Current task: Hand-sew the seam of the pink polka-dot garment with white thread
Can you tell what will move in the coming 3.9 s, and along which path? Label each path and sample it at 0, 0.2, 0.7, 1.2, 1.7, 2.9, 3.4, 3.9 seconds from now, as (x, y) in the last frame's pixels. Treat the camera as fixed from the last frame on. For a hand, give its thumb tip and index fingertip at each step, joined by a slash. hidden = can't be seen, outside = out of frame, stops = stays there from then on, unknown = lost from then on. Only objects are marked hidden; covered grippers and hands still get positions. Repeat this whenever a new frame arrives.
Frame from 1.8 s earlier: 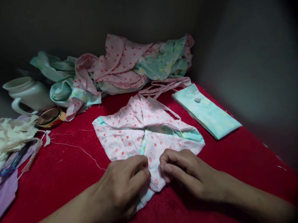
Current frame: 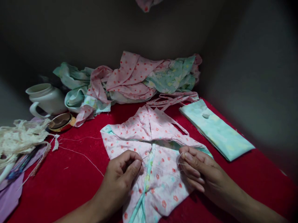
white sewing thread: (156, 159) (157, 161) (157, 167) (158, 162) (158, 159) hidden (171, 100) (172, 72)
left hand: (142, 161)/(142, 169) (144, 159)/(142, 163) (136, 157)/(135, 163) (131, 151)/(129, 154) (130, 147)/(127, 150) unknown
right hand: (183, 154)/(183, 162) (184, 153)/(184, 160) (187, 150)/(186, 157) (192, 149)/(192, 157) (197, 147)/(196, 154) unknown

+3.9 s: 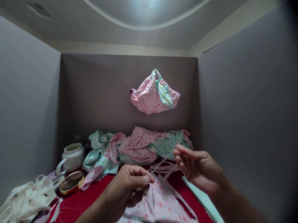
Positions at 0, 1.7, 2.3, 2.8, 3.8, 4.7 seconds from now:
white sewing thread: (163, 161) (162, 170) (171, 154) (145, 182) (179, 162) (152, 176)
left hand: (154, 177)/(153, 183) (159, 184)/(163, 185) (130, 168)/(129, 173) (145, 183)/(143, 188) (136, 184)/(137, 187) (145, 186)/(143, 188)

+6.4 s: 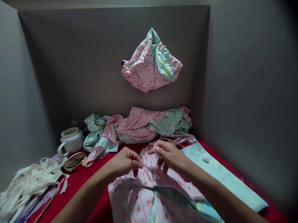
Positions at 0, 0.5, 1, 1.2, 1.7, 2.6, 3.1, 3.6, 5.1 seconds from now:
white sewing thread: (147, 159) (149, 155) (149, 153) (149, 153) (150, 149) (134, 154) (113, 176) (80, 209) (101, 196)
left hand: (143, 166)/(142, 170) (143, 169)/(146, 165) (144, 164)/(142, 163) (143, 164)/(141, 163) (144, 154)/(141, 158) (96, 126)/(92, 129) unknown
right hand: (155, 147)/(154, 152) (153, 144)/(156, 150) (155, 143)/(157, 149) (155, 143)/(158, 149) (157, 140)/(160, 147) (181, 127)/(184, 132) unknown

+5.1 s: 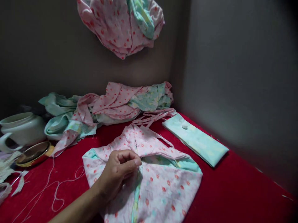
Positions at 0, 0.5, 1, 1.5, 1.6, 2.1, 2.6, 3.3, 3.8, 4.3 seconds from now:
white sewing thread: (63, 183) (59, 183) (53, 187) (49, 188) (47, 189) (48, 190) (52, 188) (51, 189) (52, 188) (57, 186)
left hand: (143, 159)/(138, 168) (144, 163)/(140, 170) (145, 172)/(142, 176) (146, 174)/(145, 179) (148, 173)/(147, 179) (150, 179)/(145, 193) (147, 185)/(146, 195) (150, 185)/(150, 194) (143, 170)/(142, 180) (145, 167)/(145, 176)

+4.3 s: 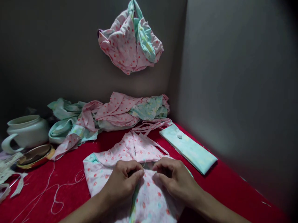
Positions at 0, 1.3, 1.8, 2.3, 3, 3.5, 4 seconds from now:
white sewing thread: (63, 185) (151, 130) (133, 137) (128, 127) (127, 132) (134, 119) (145, 116)
left hand: (143, 172)/(143, 180) (106, 141)/(106, 146) (111, 150)/(112, 154) (117, 134)/(112, 142) (114, 139)/(113, 144) (110, 136)/(110, 140) (111, 140)/(108, 143)
right hand: (159, 176)/(155, 175) (207, 120)/(209, 124) (151, 134)/(150, 134) (141, 116)/(145, 122) (143, 126)/(141, 127) (153, 103)/(157, 112) (175, 95)/(179, 101)

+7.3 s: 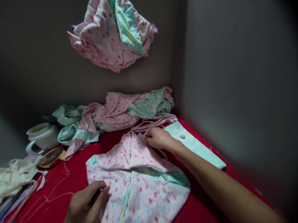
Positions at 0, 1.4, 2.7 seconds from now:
pink polka-dot garment with mint lining: (135, 177) (135, 179) (130, 189)
white sewing thread: (54, 197) hidden outside
right hand: (147, 141)/(149, 144) (175, 163)/(184, 169) (169, 182)/(175, 182)

